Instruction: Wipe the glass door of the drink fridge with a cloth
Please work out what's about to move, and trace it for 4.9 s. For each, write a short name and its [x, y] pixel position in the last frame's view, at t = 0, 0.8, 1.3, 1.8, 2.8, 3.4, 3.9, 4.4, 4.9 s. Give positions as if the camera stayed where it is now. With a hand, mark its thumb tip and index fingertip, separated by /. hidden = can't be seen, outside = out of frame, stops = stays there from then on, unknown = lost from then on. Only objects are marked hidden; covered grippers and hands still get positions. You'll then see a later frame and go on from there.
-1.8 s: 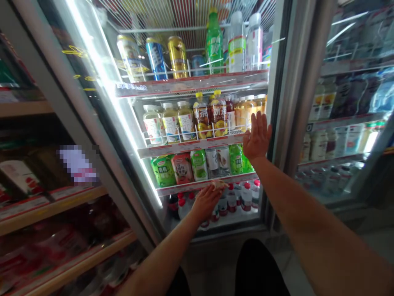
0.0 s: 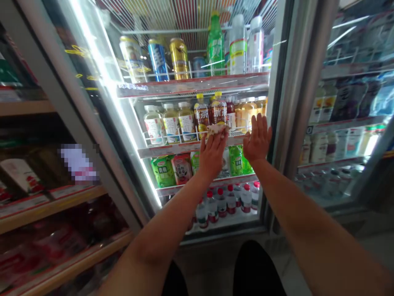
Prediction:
small beige cloth: [216, 130] [189, 147] [166, 160] [149, 161] [100, 148] [107, 128] [140, 132] [164, 133] [191, 131]
left hand: [220, 151]/[228, 137] [193, 162]/[200, 149] [175, 170]/[178, 158] [161, 172]/[160, 159] [124, 159]/[112, 144] [129, 144]/[119, 127] [154, 148]/[153, 131] [171, 149]/[175, 135] [193, 149]/[200, 136]

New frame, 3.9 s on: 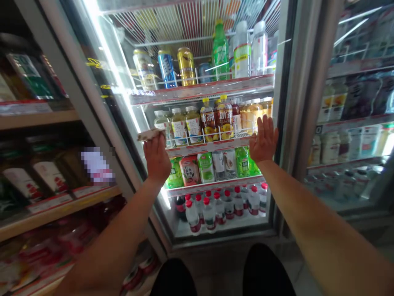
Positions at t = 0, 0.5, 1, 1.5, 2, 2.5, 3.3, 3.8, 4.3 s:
small beige cloth: [151, 135] [173, 136] [198, 133] [230, 142] [240, 137] [207, 121] [136, 125] [119, 120] [113, 96]
left hand: [164, 150]/[162, 134] [179, 151]/[183, 137] [200, 150]/[207, 138] [225, 156]/[236, 146] [236, 149]/[246, 140] [203, 137]/[216, 124] [153, 144]/[150, 125] [138, 133]/[127, 116] [136, 118]/[123, 96]

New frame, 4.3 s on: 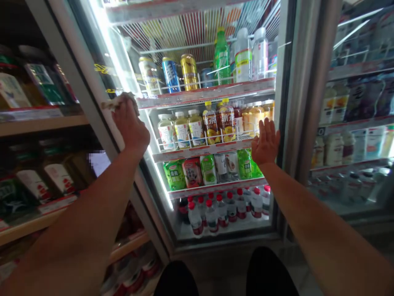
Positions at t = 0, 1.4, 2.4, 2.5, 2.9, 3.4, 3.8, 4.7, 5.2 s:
small beige cloth: [121, 101] [212, 106] [246, 114] [248, 114] [256, 112] [258, 98] [242, 78] [184, 68] [172, 75]
left hand: [142, 121]/[130, 102] [210, 122]/[221, 107] [241, 130]/[252, 120] [241, 131]/[254, 121] [247, 128]/[261, 120] [246, 113]/[262, 106] [229, 102]/[248, 86] [190, 91]/[195, 71] [178, 98]/[180, 78]

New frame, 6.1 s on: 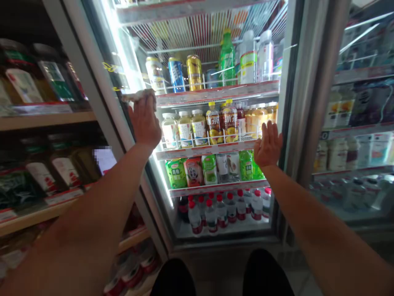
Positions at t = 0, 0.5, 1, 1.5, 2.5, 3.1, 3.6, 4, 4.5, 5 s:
small beige cloth: [140, 96] [145, 119] [150, 139] [156, 151] [169, 183] [189, 199] [193, 186] [193, 160] [191, 140] [182, 149]
left hand: [155, 117]/[151, 97] [159, 134]/[155, 119] [163, 151]/[161, 138] [167, 161]/[166, 149] [177, 194]/[180, 178] [184, 211]/[195, 205] [189, 198]/[199, 191] [187, 174]/[201, 164] [192, 150]/[183, 129] [179, 166]/[180, 148]
right hand: [258, 141]/[263, 124] [258, 141]/[263, 124] [258, 141]/[263, 124] [258, 141]/[263, 124] [258, 140]/[263, 124] [258, 141]/[263, 124] [258, 141]/[263, 124] [259, 141]/[263, 124] [191, 156]/[188, 140] [189, 161]/[182, 152]

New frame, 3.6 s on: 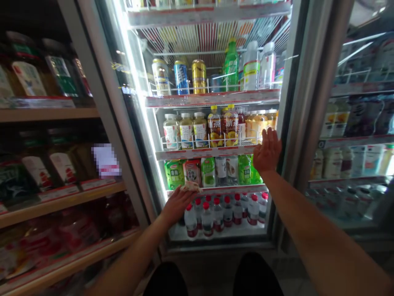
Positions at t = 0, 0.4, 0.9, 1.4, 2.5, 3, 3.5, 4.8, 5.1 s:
small beige cloth: [191, 187] [193, 162] [193, 142] [184, 150] [190, 100] [174, 122] [204, 56] [201, 67] [196, 75]
left hand: [187, 199]/[197, 193] [187, 176]/[201, 166] [193, 152]/[186, 131] [179, 167]/[182, 149] [177, 156]/[170, 141] [177, 156]/[171, 140] [176, 156]/[169, 140] [172, 115]/[164, 95] [170, 116]/[165, 95]
right hand: [258, 146]/[263, 130] [259, 146]/[263, 130] [192, 158]/[190, 141] [190, 163]/[183, 153] [197, 110]/[188, 98] [180, 140]/[172, 126] [200, 71]/[204, 57] [202, 83]/[198, 70] [199, 89]/[195, 77]

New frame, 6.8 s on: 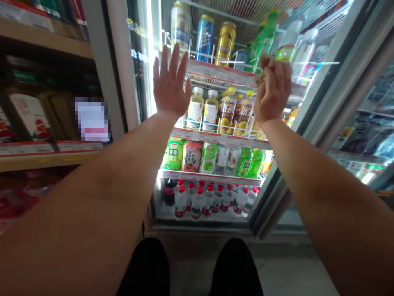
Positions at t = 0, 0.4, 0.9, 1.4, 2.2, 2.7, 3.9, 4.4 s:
small beige cloth: [268, 63] [297, 65] [300, 71] [289, 84] [261, 105] [228, 101] [218, 94] [228, 104]
left hand: [188, 85]/[186, 53] [187, 86]/[186, 54] [187, 86]/[186, 55] [189, 84]/[187, 55] [188, 104]/[186, 75] [187, 104]/[187, 76] [188, 101]/[185, 77] [188, 102]/[183, 77]
right hand: [267, 81]/[266, 66] [287, 77]/[290, 66] [287, 85]/[290, 76] [278, 99]/[280, 88] [260, 119]/[261, 106] [229, 116]/[223, 104] [214, 112]/[205, 99] [230, 116]/[223, 104]

